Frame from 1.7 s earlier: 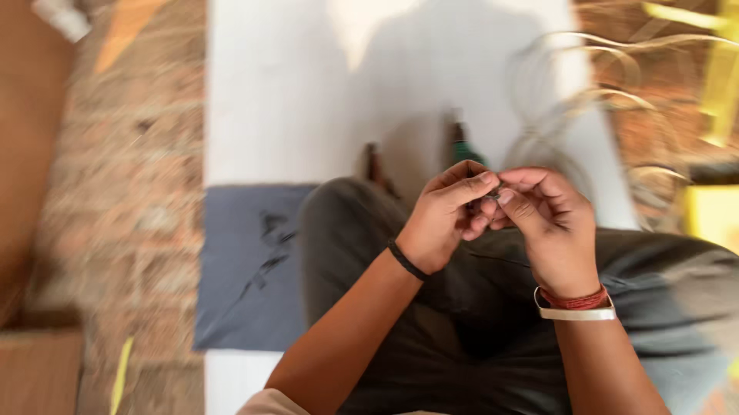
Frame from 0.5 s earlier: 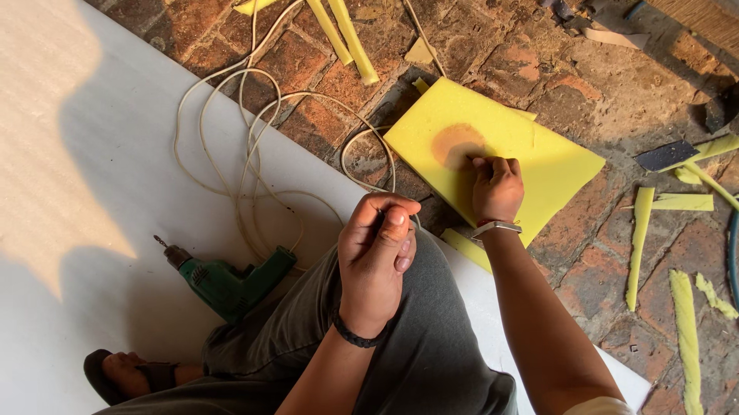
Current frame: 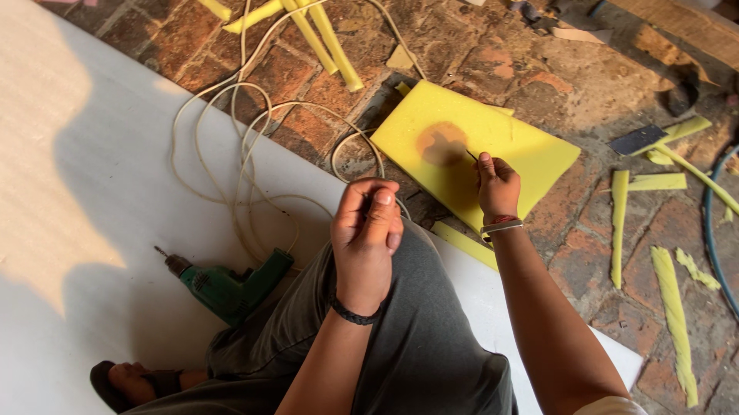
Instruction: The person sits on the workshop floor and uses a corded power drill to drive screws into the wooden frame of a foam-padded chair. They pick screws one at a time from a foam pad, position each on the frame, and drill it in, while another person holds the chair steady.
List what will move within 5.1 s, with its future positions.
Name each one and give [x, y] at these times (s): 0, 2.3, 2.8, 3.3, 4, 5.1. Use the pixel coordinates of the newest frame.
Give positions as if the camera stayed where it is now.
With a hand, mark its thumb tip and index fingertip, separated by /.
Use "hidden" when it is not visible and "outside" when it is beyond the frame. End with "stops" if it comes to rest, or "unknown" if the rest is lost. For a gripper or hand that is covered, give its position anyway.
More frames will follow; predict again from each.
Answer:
bunch of black screws: [368, 202] hidden hidden hidden hidden [412, 160]
black screw: [471, 154] [478, 174] stops
black screw: hidden [447, 188] [446, 187] [438, 182] [463, 150] [487, 157]
right hand: [482, 153]/[476, 166] [455, 194]/[448, 193] [455, 194]/[449, 193] [445, 194]/[443, 186] [475, 152]/[475, 144] [497, 164]/[495, 161]

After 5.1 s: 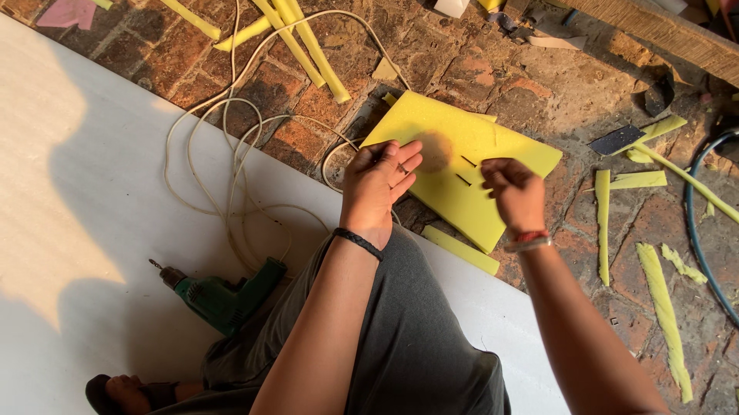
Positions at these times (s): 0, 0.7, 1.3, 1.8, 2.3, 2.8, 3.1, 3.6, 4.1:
bunch of black screws: [398, 167] [366, 157] [361, 166] [357, 159] [358, 158] hidden hidden hidden hidden
black screw: hidden [444, 140] hidden hidden [448, 154] [479, 156] stops
left hand: [393, 148]/[399, 148] [370, 148]/[380, 134] [370, 150]/[381, 137] [367, 148]/[375, 136] [368, 148]/[375, 135] [372, 142]/[381, 144] [395, 150]/[392, 156] [390, 126]/[392, 118] [394, 182]/[396, 175]
right hand: [483, 169]/[481, 166] [447, 139]/[447, 134] [431, 157]/[437, 151] [435, 144]/[448, 150] [453, 155]/[458, 150] [483, 155]/[490, 156] [474, 161]/[485, 156] [380, 204]/[373, 201] [415, 194]/[413, 179]

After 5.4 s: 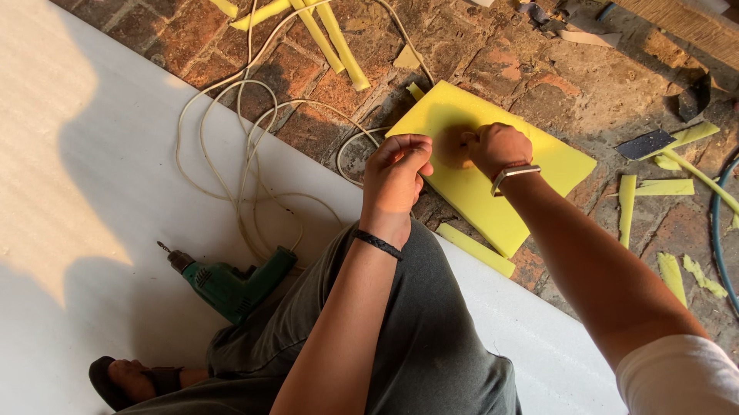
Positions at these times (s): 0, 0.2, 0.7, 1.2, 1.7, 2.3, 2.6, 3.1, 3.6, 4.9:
black screw: hidden [472, 145] [463, 168] [496, 171] stops
black screw: hidden hidden hidden hidden [430, 182] [472, 140] [463, 150] [470, 146] [476, 143] [504, 173]
left hand: [427, 146]/[430, 143] [425, 146]/[428, 143] [408, 152]/[414, 140] [418, 146]/[424, 135] [432, 153]/[448, 138] [417, 144]/[419, 131] [415, 145]/[418, 134] [413, 145]/[417, 137] stops
right hand: [464, 138]/[482, 146] [475, 148]/[480, 146] [468, 175]/[473, 173] [499, 168]/[499, 174] [451, 190]/[439, 185] [481, 137]/[478, 139] [465, 142]/[471, 139] [462, 143]/[471, 138] [457, 154]/[469, 142] [509, 181]/[511, 179]

